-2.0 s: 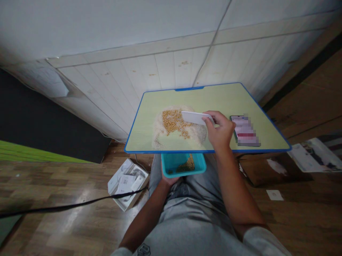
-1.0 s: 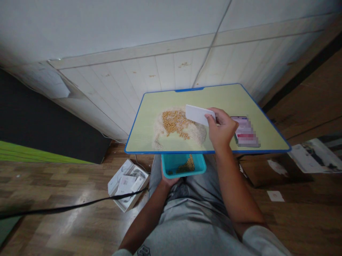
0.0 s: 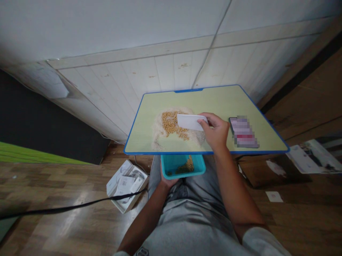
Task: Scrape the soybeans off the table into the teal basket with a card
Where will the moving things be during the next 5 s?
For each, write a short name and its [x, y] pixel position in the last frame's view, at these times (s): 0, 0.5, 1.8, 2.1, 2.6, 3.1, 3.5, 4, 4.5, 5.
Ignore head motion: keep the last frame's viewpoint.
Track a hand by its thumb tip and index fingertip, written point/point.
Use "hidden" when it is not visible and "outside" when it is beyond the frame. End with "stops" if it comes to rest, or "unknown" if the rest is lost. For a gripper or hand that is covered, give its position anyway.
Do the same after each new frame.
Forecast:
white card: [191, 122] [193, 123] [196, 132] [192, 139] [186, 144] [185, 140] [177, 139] [178, 143] [191, 136] [192, 140]
right hand: [199, 120]/[196, 117] [200, 121]/[196, 118] [205, 130]/[203, 128] [199, 136]/[198, 135] [192, 140]/[192, 139] [192, 137]/[191, 136] [183, 135]/[182, 135] [183, 138]/[184, 138] [199, 134]/[200, 133] [201, 137]/[201, 135]

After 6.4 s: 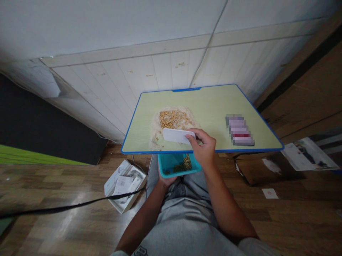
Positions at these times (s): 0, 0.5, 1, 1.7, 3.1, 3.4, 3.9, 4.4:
white card: [178, 136] [176, 140] [176, 142] [170, 143] [193, 137] [192, 137] [191, 138] [188, 140]
right hand: [187, 134]/[186, 133] [181, 136]/[181, 135] [181, 138]/[183, 137] [175, 138]/[175, 138] [202, 135]/[202, 133] [200, 134]/[201, 133] [198, 135]/[199, 134] [195, 136]/[197, 136]

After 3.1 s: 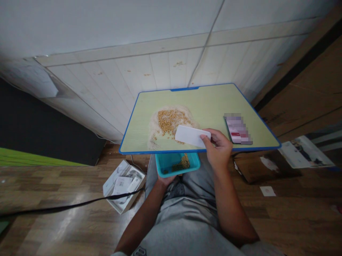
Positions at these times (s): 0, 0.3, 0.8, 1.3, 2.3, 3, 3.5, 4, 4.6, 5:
white card: [192, 137] [191, 137] [189, 137] [187, 140] [186, 141] stops
right hand: [200, 134]/[200, 132] [199, 134]/[200, 133] [197, 135]/[197, 133] [194, 135]/[195, 135] [193, 137]/[194, 137] stops

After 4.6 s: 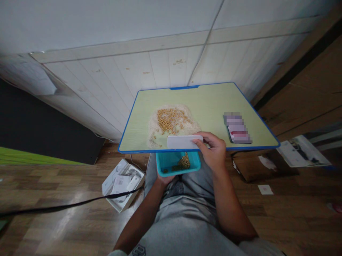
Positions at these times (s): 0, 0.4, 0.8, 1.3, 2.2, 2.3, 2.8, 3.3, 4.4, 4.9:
white card: [184, 142] [185, 142] [184, 143] [188, 141] [189, 138] [192, 136] [198, 130] [205, 124] [203, 114] [197, 116]
right hand: [192, 138]/[191, 137] [192, 137]/[191, 137] [191, 138]/[191, 138] [195, 137]/[195, 136] [196, 137]/[199, 137] [199, 136]/[203, 136] [205, 131]/[209, 132] [211, 125]/[219, 128] [208, 115]/[211, 112] [203, 116]/[203, 113]

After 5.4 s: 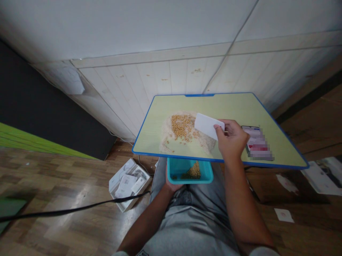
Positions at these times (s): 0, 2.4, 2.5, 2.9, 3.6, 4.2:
white card: [209, 126] [190, 131] [190, 132] [191, 136] [194, 141] [197, 144]
right hand: [216, 126]/[215, 124] [196, 129]/[194, 128] [196, 130]/[194, 130] [197, 134]/[196, 135] [199, 139]/[199, 141] [203, 141]/[203, 143]

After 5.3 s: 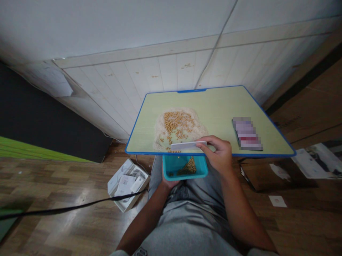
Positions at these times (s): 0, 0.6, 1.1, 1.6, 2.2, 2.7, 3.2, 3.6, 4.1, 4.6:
white card: [188, 145] [189, 148] [182, 143] [181, 145] [184, 146] [184, 148] [179, 147] [190, 138] [214, 132] [217, 134]
left hand: [171, 155]/[179, 153] [170, 155]/[179, 153] [167, 155]/[176, 152] [168, 155]/[176, 150] [169, 156]/[176, 151] [168, 156]/[177, 153] [168, 156]/[176, 151] [167, 157]/[177, 151] [166, 159]/[178, 154] [163, 158]/[176, 152]
right hand: [194, 142]/[194, 144] [195, 142]/[196, 144] [187, 139]/[187, 141] [186, 140]/[188, 142] [189, 142]/[190, 144] [190, 144]/[190, 145] [185, 143]/[185, 145] [199, 137]/[202, 138] [224, 134]/[234, 135] [222, 142]/[235, 136]

